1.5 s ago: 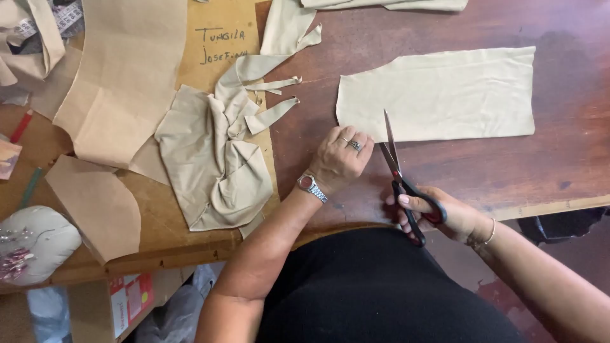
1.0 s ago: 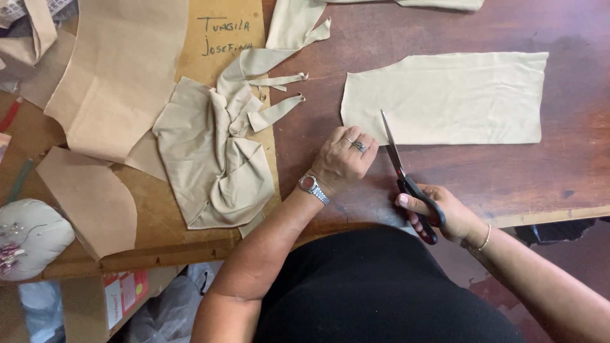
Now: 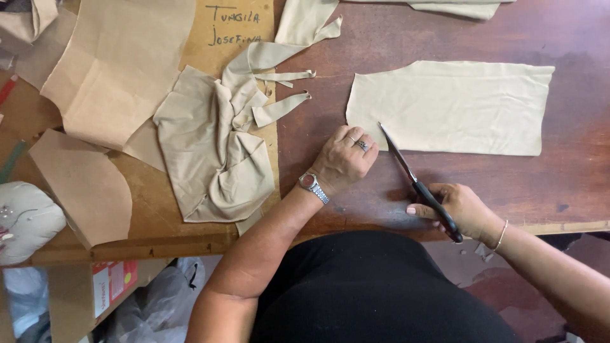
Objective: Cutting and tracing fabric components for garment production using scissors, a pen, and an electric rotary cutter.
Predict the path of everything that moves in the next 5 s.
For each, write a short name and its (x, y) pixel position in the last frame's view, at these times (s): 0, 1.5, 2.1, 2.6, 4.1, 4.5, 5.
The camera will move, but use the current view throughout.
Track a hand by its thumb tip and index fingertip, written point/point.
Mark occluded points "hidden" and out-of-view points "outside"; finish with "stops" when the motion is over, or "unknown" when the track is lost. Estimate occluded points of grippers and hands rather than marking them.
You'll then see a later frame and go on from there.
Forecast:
black and red scissors: (417, 186) (423, 149) (418, 135) (408, 127) (248, 0) stops
beige front bodice fabric panel: (450, 109) (449, 100) (445, 93) (442, 90) (462, 165) (533, 242) (559, 222)
left hand: (373, 142)/(369, 147) (363, 132)/(366, 144) (366, 133)/(364, 141) (365, 132)/(364, 144) (447, 179)/(471, 147) (541, 223)/(544, 228) (551, 215)/(542, 217)
right hand: (407, 213)/(424, 213) (430, 176)/(441, 174) (427, 166)/(430, 157) (415, 158)/(428, 146) (463, 165)/(476, 158) (562, 220)/(572, 215) (605, 189)/(605, 182)

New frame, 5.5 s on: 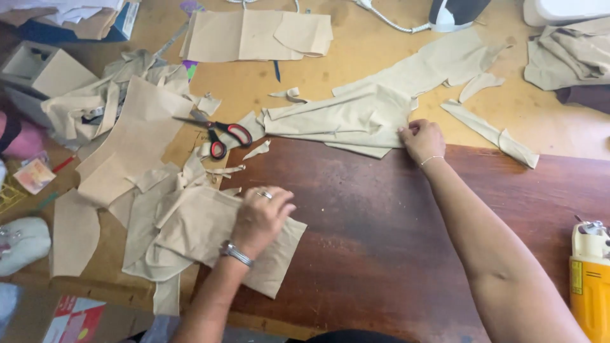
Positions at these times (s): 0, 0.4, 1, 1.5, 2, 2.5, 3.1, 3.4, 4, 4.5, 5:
beige front bodice fabric panel: (224, 233) (230, 240) (230, 240) (230, 240) (230, 240) (230, 240) (205, 228) (180, 237) (171, 239) (169, 242) (182, 253)
beige back bodice fabric panel: (343, 118) (323, 111) (409, 187) (481, 221) (390, 236) (387, 225) stops
left hand: (293, 205)/(293, 196) (380, 126)/(349, 95) (336, 119)/(352, 122) (361, 256)/(367, 261) (360, 310)/(348, 281) (306, 276)/(300, 260) (271, 261)/(268, 259) (254, 250)/(251, 242) (238, 248)/(241, 245) (226, 257)/(229, 252) (230, 279)/(235, 272)
right hand: (400, 131)/(410, 128) (373, 90)/(363, 79) (560, 71)/(562, 62) (585, 289)/(592, 306) (443, 288)/(442, 270) (389, 268)/(389, 250) (295, 233)/(297, 226) (267, 250)/(269, 237) (246, 265)/(245, 231) (236, 243)/(234, 244) (245, 266)/(239, 261)

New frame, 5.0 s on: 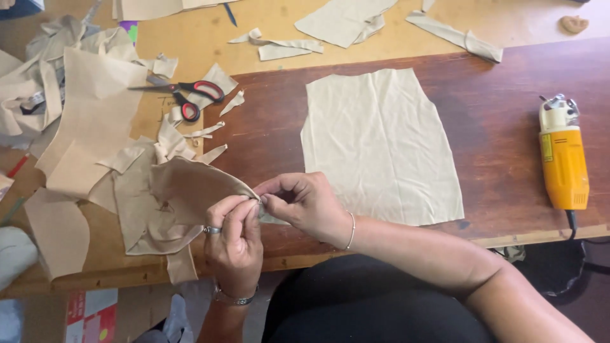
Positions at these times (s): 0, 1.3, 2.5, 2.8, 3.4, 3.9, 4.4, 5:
beige front bodice fabric panel: (198, 189) (447, 48) (387, 151) (386, 150) (341, 145) (356, 143) (491, 49) hidden
beige back bodice fabric panel: (381, 148) (381, 148) (381, 148) (381, 148) (336, 157) (351, 157) (490, 59) hidden
long beige fabric remnant: (148, 214) (148, 214) (148, 214) (148, 214) (148, 214) (148, 214) (148, 214) (160, 194)
left hand: (252, 206)/(254, 202) (273, 71)/(280, 64) (313, 219)/(318, 217) (308, 220)/(305, 215) (281, 209)/(284, 205) (292, 207)/(296, 205) (292, 207)/(294, 204) (212, 198)/(192, 191)
right hand: (261, 199)/(253, 197) (583, 47)/(587, 22) (457, 206)/(466, 190) (451, 192)/(462, 193) (341, 201)/(346, 172) (373, 127)/(373, 119) (519, 23)/(516, 33) (332, 168)/(322, 158)

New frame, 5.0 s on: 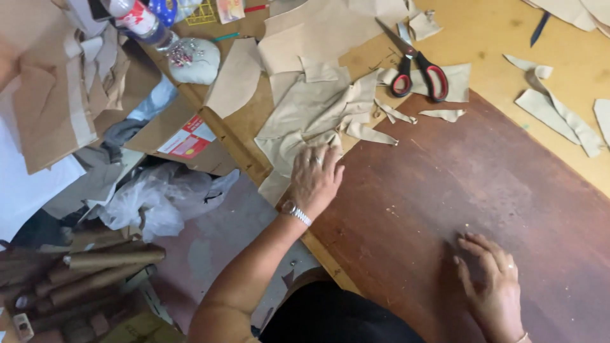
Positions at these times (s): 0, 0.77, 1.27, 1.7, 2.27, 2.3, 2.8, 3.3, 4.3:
long beige fabric remnant: (310, 119) (367, 175) (372, 176) (504, 177) (455, 247) (455, 247) (455, 257) (448, 249) (448, 249)
left hand: (342, 168)/(336, 149) (385, 253)/(389, 239) (336, 133)/(339, 137) (451, 218)/(458, 204) (408, 255)/(421, 245) (408, 250)/(420, 243) (422, 237)/(434, 240) (450, 287)/(468, 239) (418, 240)/(424, 192)
right hand: (460, 260)/(463, 243) (432, 282)/(439, 267) (419, 296)/(422, 286) outside/(489, 317) outside outside outside (530, 337)/(586, 332) outside/(573, 342)

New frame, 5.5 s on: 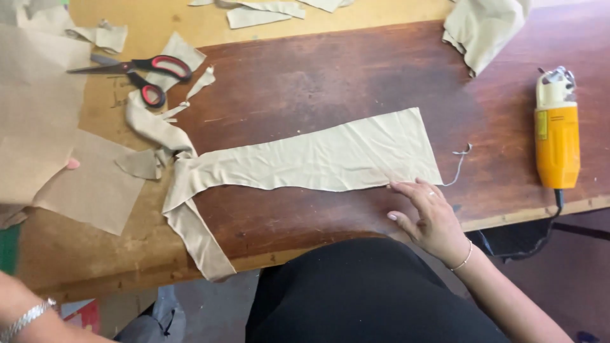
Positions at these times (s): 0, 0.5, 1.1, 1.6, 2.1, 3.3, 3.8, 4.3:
curved paper sleeve pattern: hidden (358, 230) (383, 148) (378, 145) (378, 146) (358, 146) stops
short blue pencil: hidden hidden hidden hidden hidden outside (101, 192) (265, 187)
right hand: (390, 213)/(392, 184) (404, 195)/(375, 186) (407, 148)/(422, 139) (412, 148)/(427, 129) (412, 146)/(433, 125) unknown

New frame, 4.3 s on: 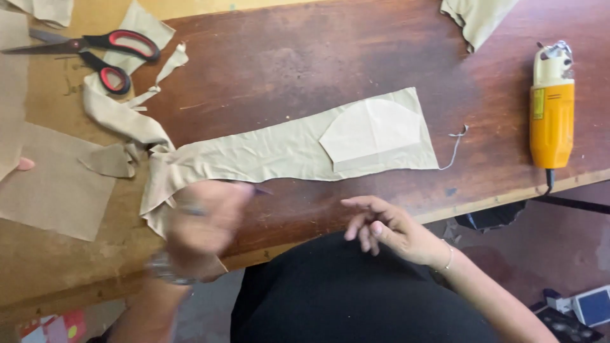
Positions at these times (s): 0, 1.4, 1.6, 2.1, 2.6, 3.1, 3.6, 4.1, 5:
short blue pencil: (257, 191) (349, 122) (325, 126) (316, 126) (337, 106) (377, 88) (380, 93) (398, 99) (434, 129)
left hand: (203, 204)/(222, 191) (384, 155)/(385, 142) (384, 152)/(380, 146) (382, 150)/(379, 143) (384, 156)/(386, 133) (382, 157)/(390, 132) (381, 151)/(392, 130) (381, 149)/(402, 136) (385, 154)/(406, 140)
right hand: (372, 223)/(347, 204) (362, 121)/(354, 117) (339, 119)/(332, 122) (331, 117)/(324, 123) (354, 99)/(347, 103) (390, 87)/(382, 84) (393, 97)/(385, 91) (408, 106)/(401, 100) (432, 135)/(432, 120)

